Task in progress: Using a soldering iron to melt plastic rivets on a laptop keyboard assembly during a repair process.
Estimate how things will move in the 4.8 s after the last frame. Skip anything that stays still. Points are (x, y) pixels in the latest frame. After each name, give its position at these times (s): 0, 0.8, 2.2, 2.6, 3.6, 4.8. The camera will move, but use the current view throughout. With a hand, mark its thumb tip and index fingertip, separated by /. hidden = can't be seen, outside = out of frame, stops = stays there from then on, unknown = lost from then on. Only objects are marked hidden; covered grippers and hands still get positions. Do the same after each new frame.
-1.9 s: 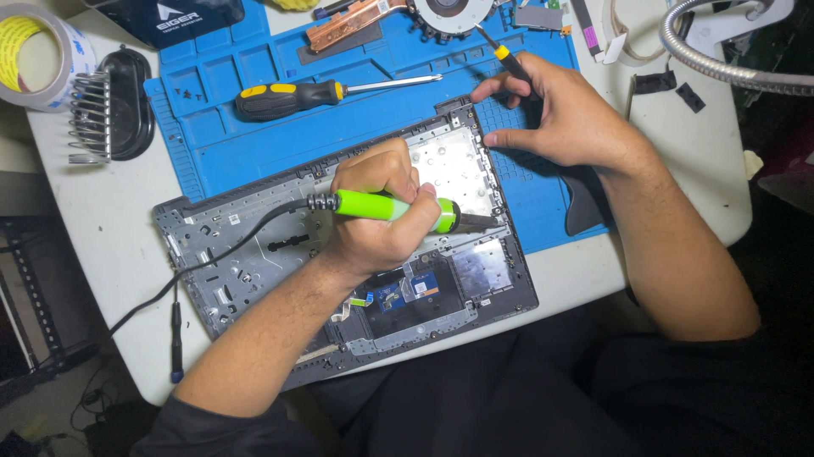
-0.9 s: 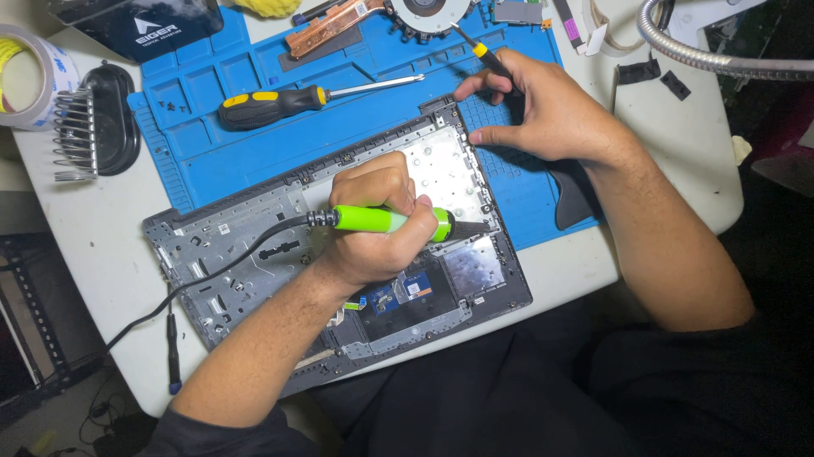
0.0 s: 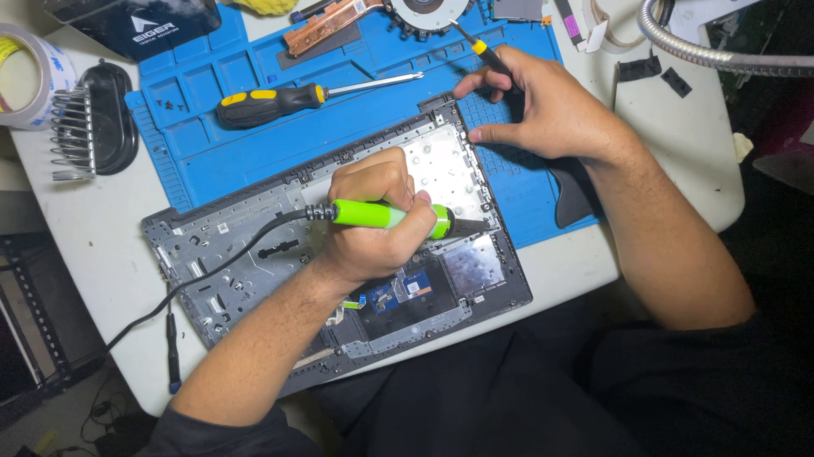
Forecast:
green soldering iron: (403, 220) (400, 211) (405, 173) (390, 158) (395, 161) (378, 158)
left hand: (425, 195)/(394, 218) (421, 188)/(391, 209) (419, 154)/(390, 165) (401, 138)/(376, 144) (408, 147)/(382, 151) (390, 143)/(365, 147)

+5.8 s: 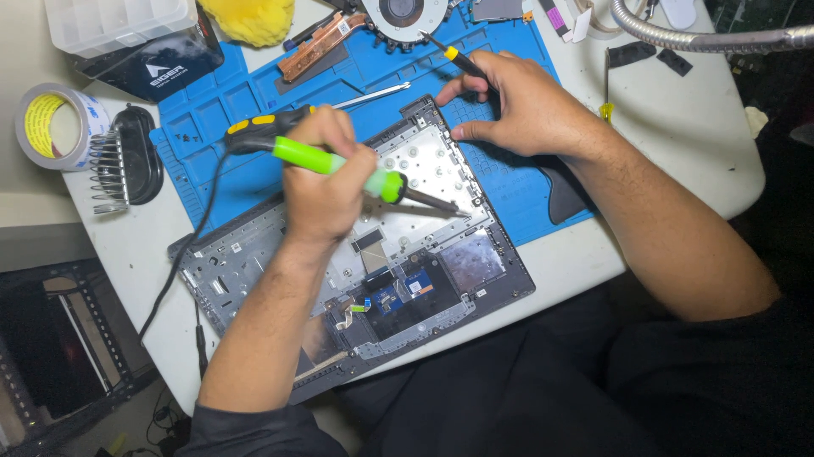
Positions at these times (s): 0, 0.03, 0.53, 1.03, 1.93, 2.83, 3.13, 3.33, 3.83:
green soldering iron: (355, 171) (336, 167) (362, 183) (374, 210) (361, 198) (365, 195) (296, 182) (332, 204) (340, 211)
left hand: (362, 154)/(334, 164) (353, 148)/(322, 160) (377, 167)/(348, 176) (393, 184)/(364, 207) (382, 175)/(352, 192) (384, 177)/(356, 190) (319, 152)/(287, 176) (344, 183)/(319, 197) (356, 188)/(330, 208)

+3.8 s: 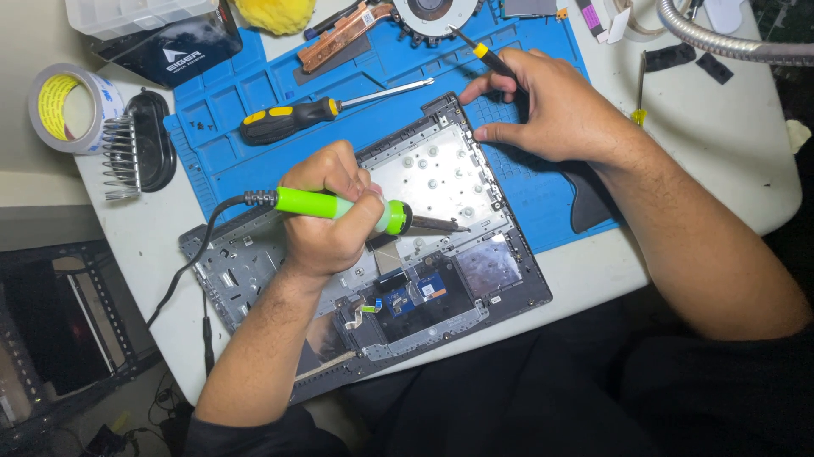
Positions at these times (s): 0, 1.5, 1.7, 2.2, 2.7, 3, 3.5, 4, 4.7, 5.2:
green soldering iron: (359, 212) (356, 213) (353, 212) (356, 217) (369, 227) (371, 227) (373, 228) (370, 222) (363, 222) (371, 225)
left hand: (376, 189)/(349, 208) (374, 186)/(347, 206) (370, 185)/(342, 208) (375, 192)/(347, 212) (392, 203)/(362, 225) (395, 203)/(364, 223) (399, 204)/(365, 226) (388, 198)/(361, 218) (384, 195)/(356, 216) (392, 204)/(363, 222)

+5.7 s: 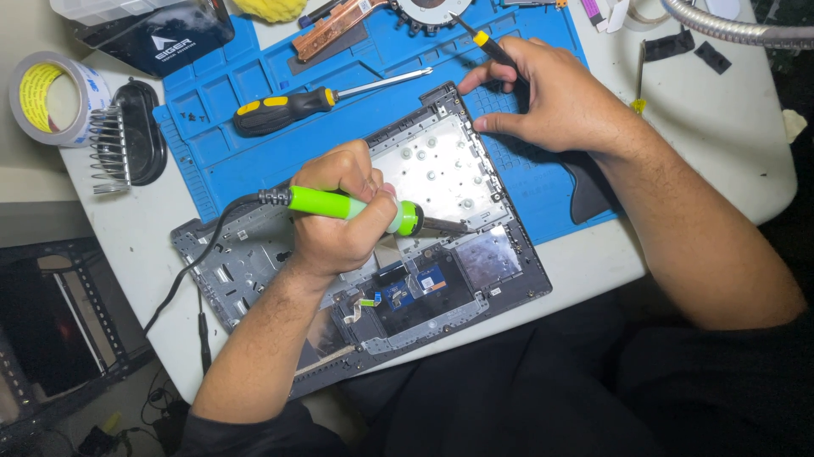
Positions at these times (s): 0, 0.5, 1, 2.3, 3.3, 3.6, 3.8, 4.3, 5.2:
green soldering iron: (369, 212) (370, 214) (301, 254) (401, 370) (401, 370) (401, 369) (400, 367) (392, 370) (381, 368)
left hand: (389, 188)/(361, 207) (390, 191)/(362, 210) (326, 247)/(286, 230) (414, 331)/(409, 358) (413, 331)/(406, 362) (412, 329)/(406, 361) (411, 330)/(404, 359) (405, 333)/(397, 356) (389, 336)/(378, 360)
right hand: (473, 131)/(516, 85) (472, 131)/(518, 84) (477, 132)/(497, 94) (477, 127)/(519, 89) stops

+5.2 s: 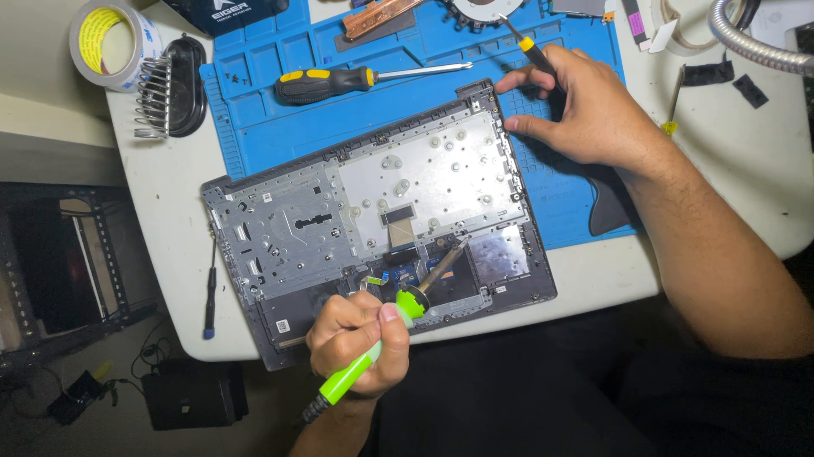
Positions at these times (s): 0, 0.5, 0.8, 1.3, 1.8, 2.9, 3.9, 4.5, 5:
green soldering iron: (382, 339) (387, 337) (384, 335) (389, 332) (385, 334) (371, 330) (173, 352) (324, 305) (343, 287)
small black and yellow screwdriver: (533, 52) (533, 52) (534, 52) (532, 53) (533, 52) (533, 52) (381, 196) (380, 139) (381, 136)
keyboard ribbon cable: (399, 230) (399, 230) (399, 230) (399, 230) (399, 230) (399, 230) (396, 224) (389, 195) (391, 194)
left hand: (394, 311)/(380, 331) (404, 306)/(392, 327) (396, 305)/(383, 327) (402, 305)/(390, 327) (398, 303)/(387, 325) (383, 303)/(370, 322) (159, 333)/(135, 366) (330, 276)/(317, 307) (352, 257)/(341, 288)
right hand: (508, 127)/(555, 92) (507, 127)/(554, 92) (508, 126)/(555, 91) (507, 128)/(554, 93) (508, 127)/(555, 92) (507, 127)/(555, 92) (407, 228)/(409, 211) (400, 195)/(414, 168) (395, 192)/(410, 169)

